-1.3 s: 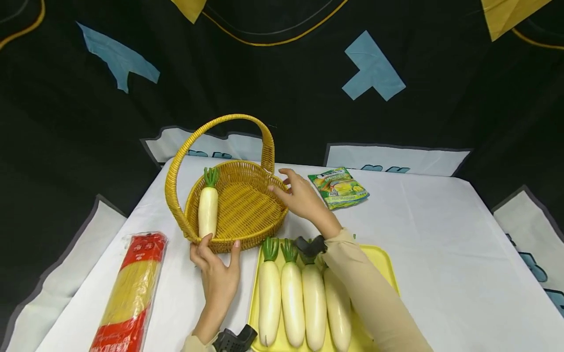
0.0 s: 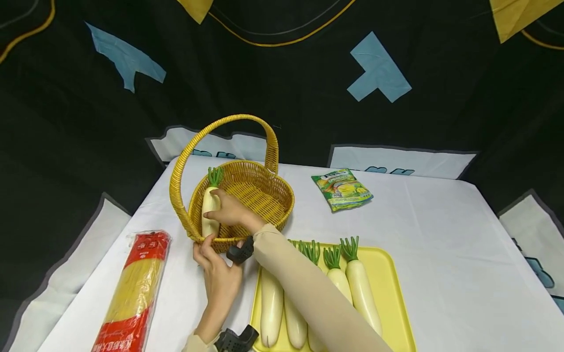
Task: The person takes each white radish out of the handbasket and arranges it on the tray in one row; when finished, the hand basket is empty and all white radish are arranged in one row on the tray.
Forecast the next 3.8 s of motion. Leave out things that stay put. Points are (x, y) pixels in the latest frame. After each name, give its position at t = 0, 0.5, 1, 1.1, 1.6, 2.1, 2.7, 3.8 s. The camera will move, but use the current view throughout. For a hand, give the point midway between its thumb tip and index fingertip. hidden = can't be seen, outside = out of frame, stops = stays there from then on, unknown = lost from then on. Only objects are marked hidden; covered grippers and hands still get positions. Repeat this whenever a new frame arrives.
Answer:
white radish with green top: (211, 207) (211, 207) (209, 208) (209, 208) (211, 207) (213, 203) (225, 193) (376, 242)
right hand: (203, 201) (203, 203) (201, 205) (201, 205) (202, 203) (208, 196) (223, 183) (374, 231)

